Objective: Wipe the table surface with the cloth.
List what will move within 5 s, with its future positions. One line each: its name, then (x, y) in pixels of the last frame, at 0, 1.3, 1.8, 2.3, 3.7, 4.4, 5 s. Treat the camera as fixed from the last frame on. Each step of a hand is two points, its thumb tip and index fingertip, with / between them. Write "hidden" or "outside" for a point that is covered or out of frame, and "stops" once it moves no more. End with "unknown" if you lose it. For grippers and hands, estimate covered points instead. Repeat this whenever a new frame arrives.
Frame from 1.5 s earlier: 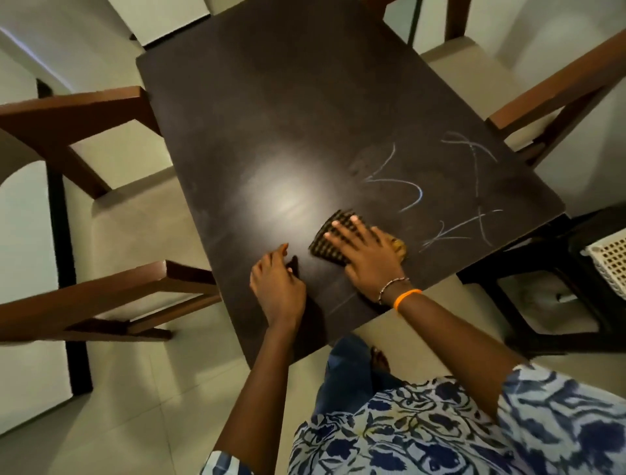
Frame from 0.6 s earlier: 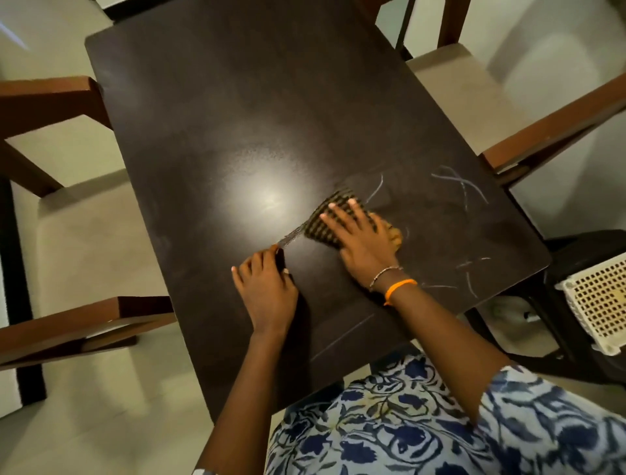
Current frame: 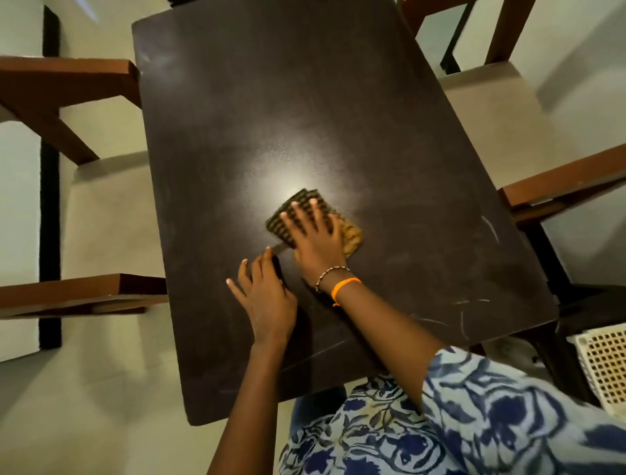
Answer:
dark and yellow checked cloth: (311, 221) (431, 111) (305, 152) (428, 131) (469, 182) (513, 251) (309, 281)
left hand: (274, 283)/(263, 245) (344, 252)/(320, 205) (343, 253)/(321, 204) (342, 250)/(319, 205) (395, 308)/(373, 243) (393, 305)/(375, 243) (266, 323)/(253, 285)
right hand: (298, 245)/(285, 210) (415, 126)/(412, 95) (302, 169)/(277, 151) (406, 147)/(403, 113) (448, 195)/(456, 161) (493, 263)/(498, 226) (294, 314)/(280, 281)

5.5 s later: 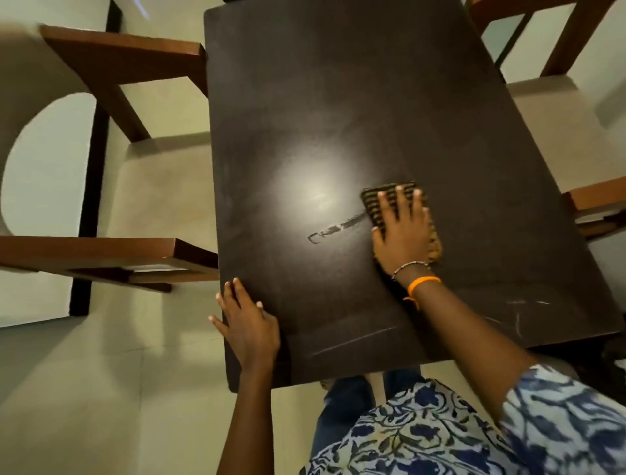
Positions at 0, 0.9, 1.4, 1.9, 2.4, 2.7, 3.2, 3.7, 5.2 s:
dark and yellow checked cloth: (401, 217) (361, 205) (303, 216) (271, 279) (364, 285) (338, 313) (363, 322) (266, 360) (580, 318)
left hand: (257, 303)/(233, 279) (214, 300)/(221, 291) (214, 307)/(219, 286) (207, 313)/(219, 290) (214, 391)/(219, 349) (216, 394)/(213, 352) (230, 403)/(225, 381) (224, 419)/(225, 380) (381, 338)/(369, 293)
right hand: (376, 232)/(382, 196) (337, 211)/(347, 177) (293, 234)/(288, 204) (255, 304)/(253, 268) (353, 310)/(346, 271) (321, 337)/(318, 295) (354, 350)/(341, 307) (253, 395)/(240, 355) (541, 327)/(565, 290)

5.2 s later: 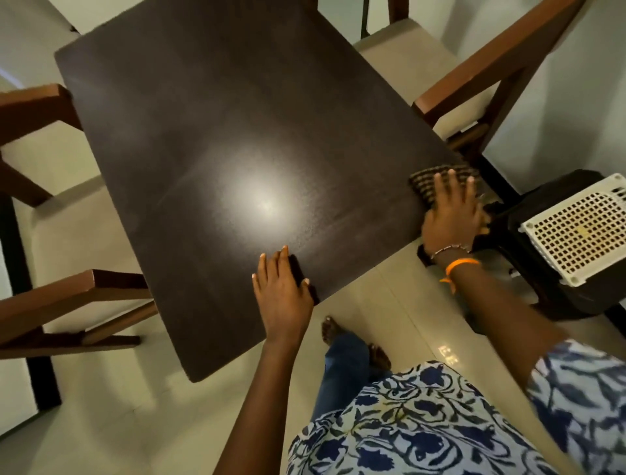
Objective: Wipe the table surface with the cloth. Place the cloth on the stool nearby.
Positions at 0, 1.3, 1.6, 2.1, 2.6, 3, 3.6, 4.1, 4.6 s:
dark and yellow checked cloth: (450, 195) (341, 187) (392, 132) (364, 75) (442, 152) (352, 233) (431, 207) (537, 217) (599, 220)
left hand: (303, 276)/(280, 242) (280, 238)/(268, 211) (344, 191)/(323, 165) (366, 198)/(336, 167) (360, 218)/(333, 190) (322, 301)/(300, 263) (380, 320)/(351, 278) (529, 244)/(535, 204) (587, 220)/(594, 195)
right hand: (428, 215)/(434, 178) (340, 211)/(318, 186) (380, 151)/(371, 120) (356, 95)/(346, 64) (436, 174)/(426, 140) (345, 267)/(326, 233) (428, 232)/(408, 201) (549, 210)/(537, 191) (596, 214)/(607, 212)

